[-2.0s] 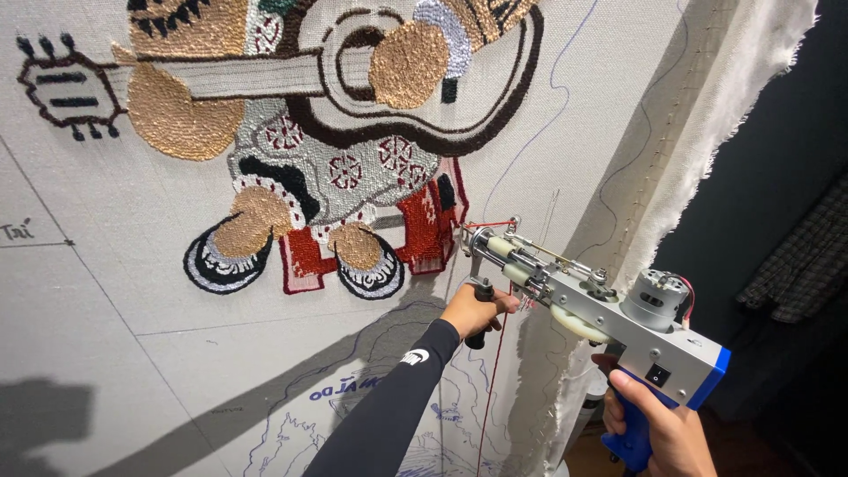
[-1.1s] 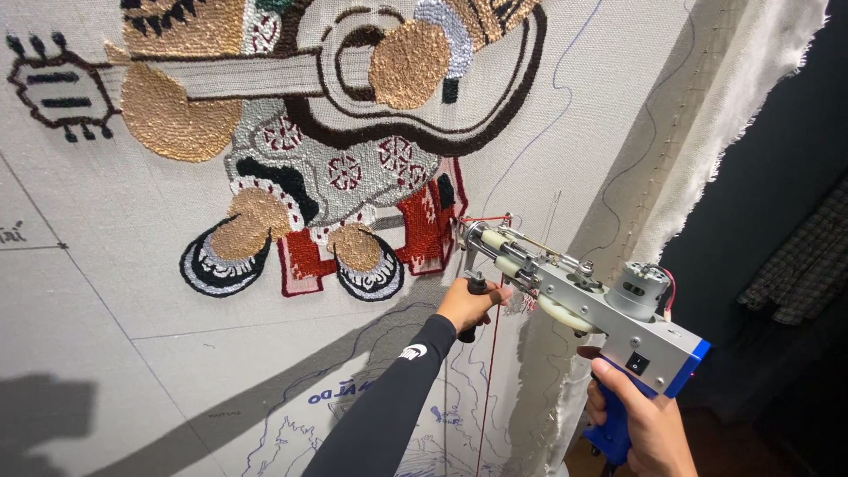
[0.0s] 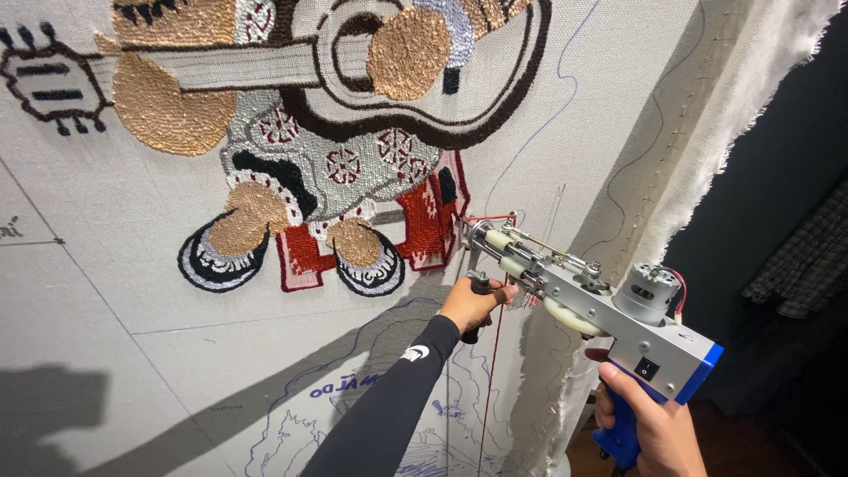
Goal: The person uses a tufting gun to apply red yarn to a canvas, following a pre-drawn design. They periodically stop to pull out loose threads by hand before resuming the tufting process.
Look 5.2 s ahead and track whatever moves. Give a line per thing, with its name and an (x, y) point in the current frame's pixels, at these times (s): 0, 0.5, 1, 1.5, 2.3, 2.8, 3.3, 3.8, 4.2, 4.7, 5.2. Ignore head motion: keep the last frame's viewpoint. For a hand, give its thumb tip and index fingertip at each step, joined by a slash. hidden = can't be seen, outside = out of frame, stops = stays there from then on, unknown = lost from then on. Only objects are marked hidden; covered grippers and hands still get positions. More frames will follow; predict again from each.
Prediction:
grey and blue tufting gun: (599, 315) (574, 300) (537, 306) (535, 308) (520, 311) (521, 309) (523, 308) (526, 308) stops
red yarn strand: (493, 368) (486, 361) (470, 354) (482, 355) (471, 363) (483, 361) (494, 363) (476, 360) (492, 361) (482, 359) (479, 359)
left hand: (515, 289)/(508, 299) (500, 277)/(494, 281) (476, 270)/(475, 275) (475, 269)/(471, 271) (462, 264)/(461, 274) (463, 261)/(459, 272) (463, 258)/(456, 270) (463, 257)/(455, 268) (462, 254)/(453, 267) stops
right hand: (604, 366)/(604, 363) (569, 354)/(571, 351) (526, 364)/(543, 337) (523, 366)/(537, 348) (508, 362)/(524, 351) (508, 363)/(523, 355) (509, 365)/(523, 351) (511, 365)/(526, 351) (509, 365)/(524, 354) stops

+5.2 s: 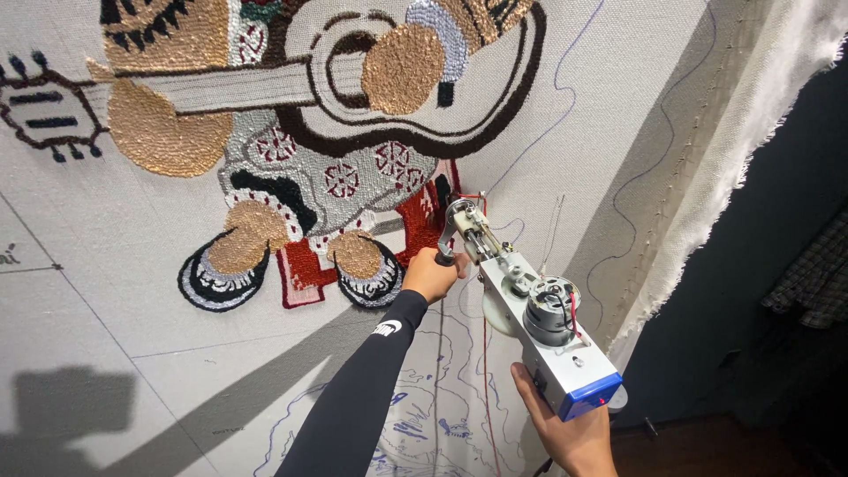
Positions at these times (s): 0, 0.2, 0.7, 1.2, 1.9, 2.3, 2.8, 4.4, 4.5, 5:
grey and blue tufting gun: (539, 315) (539, 314) (541, 314) (544, 313) (612, 334) (626, 348) (542, 346) (399, 379) (402, 379) (296, 355)
red yarn strand: (485, 368) (501, 371) (513, 353) (506, 369) (549, 369) (535, 376) (485, 415) outside outside (362, 468)
left hand: (470, 255)/(461, 270) (468, 254)/(462, 263) (469, 252)/(463, 262) (465, 253)/(463, 258) (515, 287)/(516, 280) (531, 304)/(521, 302) (448, 342)/(449, 346) (342, 424)/(360, 422) (341, 427)/(355, 428) (260, 433)/(279, 419)
right hand: (516, 380)/(526, 368) (516, 378)/(525, 367) (518, 377)/(527, 365) (518, 376)/(526, 365) (603, 390)/(598, 365) (628, 407)/(615, 380) (604, 393)/(569, 383) (472, 291)/(470, 292) (472, 375)/(454, 350) outside

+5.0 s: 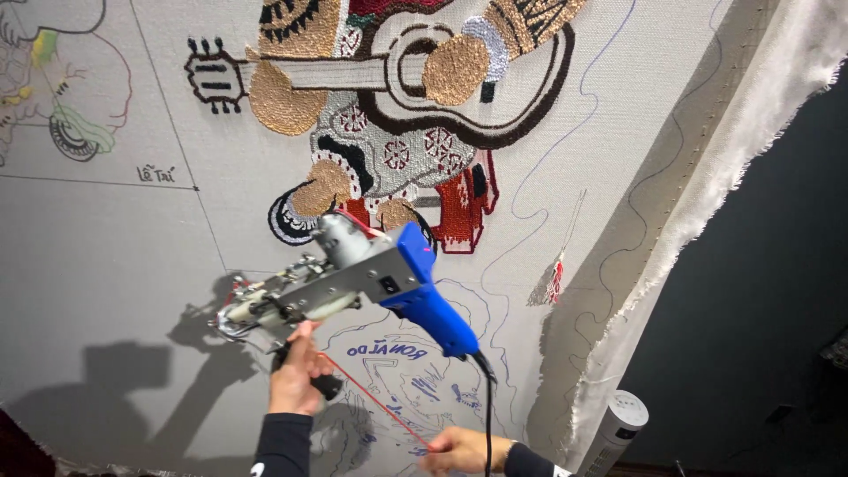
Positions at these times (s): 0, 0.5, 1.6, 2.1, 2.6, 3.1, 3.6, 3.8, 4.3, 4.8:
grey and blue tufting gun: (339, 282) (79, 313) (316, 296) (478, 306) (633, 317) (647, 314) (636, 307) (635, 305) (595, 296) (581, 295)
red yarn strand: (374, 400) hidden (353, 409) (381, 411) (498, 365) (524, 354) (513, 349) (513, 348) (505, 337) (493, 330)
left hand: (304, 327)/(319, 326) (64, 382)/(91, 373) (263, 333)/(273, 335) (399, 311)/(405, 319) (527, 300)/(534, 306) (553, 287)/(550, 292) (553, 286)/(544, 295) (552, 285)/(545, 294) (538, 269)/(531, 285) (514, 263)/(501, 266)

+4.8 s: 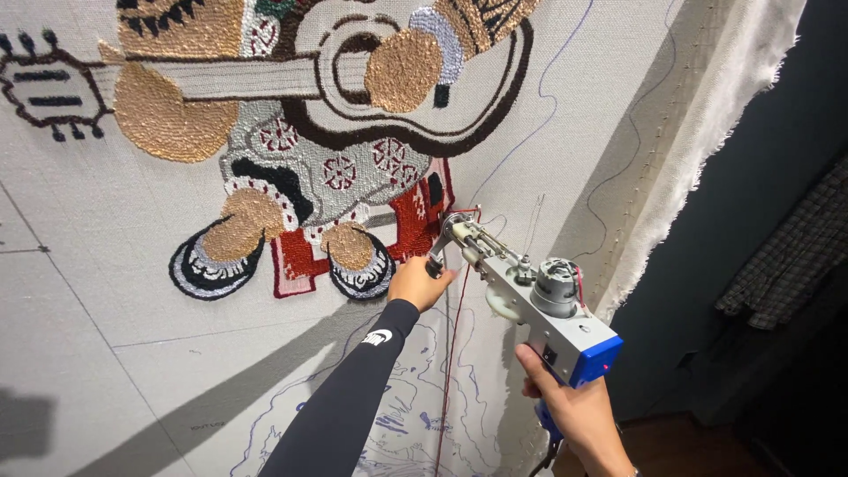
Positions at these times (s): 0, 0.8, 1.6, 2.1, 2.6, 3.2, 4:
grey and blue tufting gun: (539, 306) (530, 304) (531, 305) (532, 306) (532, 305) (540, 303) (617, 325)
red yarn strand: (449, 360) (459, 356) (458, 352) (458, 352) (461, 351) (431, 343) (488, 359)
left hand: (455, 272)/(440, 275) (447, 261)/(434, 274) (446, 258)/(432, 269) (446, 255)/(432, 268) (445, 251)/(431, 265) (449, 252)/(434, 263) (505, 289)/(513, 291)
right hand: (517, 352)/(532, 347) (510, 353)/(523, 366) (507, 349)/(523, 363) (508, 354)/(527, 362) (508, 353)/(527, 359) (514, 351)/(530, 358) (626, 375)/(608, 357)

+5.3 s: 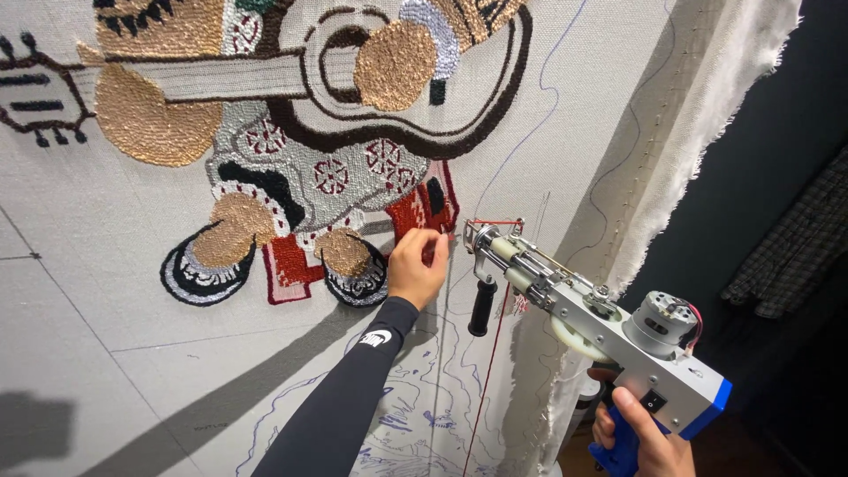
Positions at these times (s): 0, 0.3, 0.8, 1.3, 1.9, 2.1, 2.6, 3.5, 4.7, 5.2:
grey and blue tufting gun: (610, 335) (600, 338) (594, 329) (587, 323) (536, 304) (543, 307) (537, 307) (541, 307) (622, 328) (609, 330)
red yarn strand: (492, 360) (483, 365) (473, 370) (473, 369) (454, 360) (450, 356) (454, 357) (454, 353) (486, 364) (498, 368)
left hand: (444, 238)/(436, 242) (490, 295)/(472, 274) (500, 303)/(494, 308) (500, 302)/(492, 305) (478, 280)/(473, 280) (477, 276)/(469, 272) (475, 271)/(467, 269) (477, 269)/(468, 262) (514, 291)/(516, 293) (515, 296)/(511, 293)
right hand: (617, 391)/(597, 374) (602, 386)/(588, 374) (600, 379)/(588, 365) (589, 370)/(581, 362) (526, 356)/(544, 340) (521, 354)/(531, 364) (516, 354)/(526, 362) (519, 351)/(530, 376) (620, 379)/(605, 363) (614, 379)/(598, 370)

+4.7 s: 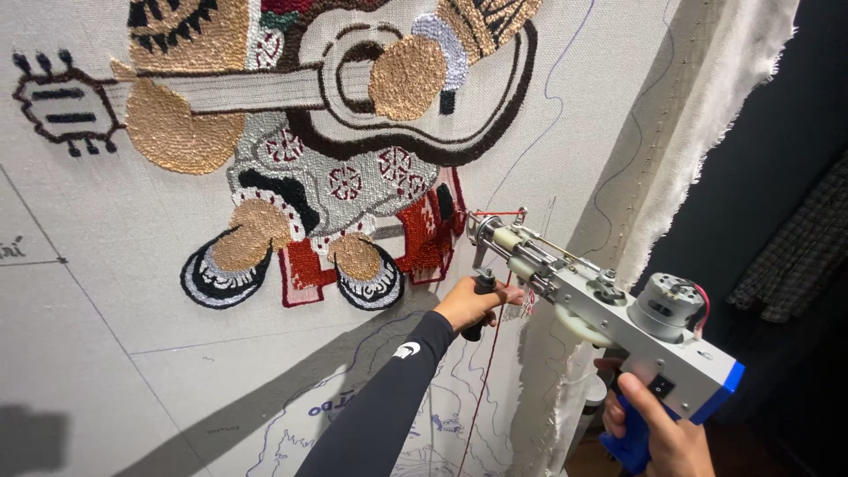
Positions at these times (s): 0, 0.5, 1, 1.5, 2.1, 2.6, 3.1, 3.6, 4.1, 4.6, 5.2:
grey and blue tufting gun: (620, 329) (608, 331) (597, 322) (549, 308) (541, 310) (542, 309) (543, 307) (551, 310) (610, 333) (638, 339) (636, 342)
red yarn strand: (489, 364) (500, 368) (491, 365) (468, 357) (468, 351) (470, 350) (469, 351) (476, 350) (489, 363) (520, 356) (528, 362)
left hand: (515, 294)/(518, 296) (516, 299)/(513, 297) (510, 296)/(503, 296) (479, 279)/(477, 276) (477, 274)/(468, 276) (475, 273)/(465, 275) (479, 271)/(470, 269) (484, 271)/(475, 268) (512, 293)/(518, 295) (506, 275)/(483, 268) (446, 229)/(442, 229)
right hand: (618, 376)/(604, 362) (611, 376)/(597, 369) (596, 366)/(584, 362) (530, 352)/(541, 359) (516, 350)/(525, 362) (515, 349)/(524, 363) (518, 351)/(529, 359) (525, 351)/(536, 366) (609, 387)/(598, 375) (644, 394)/(635, 365) (634, 394)/(614, 381)

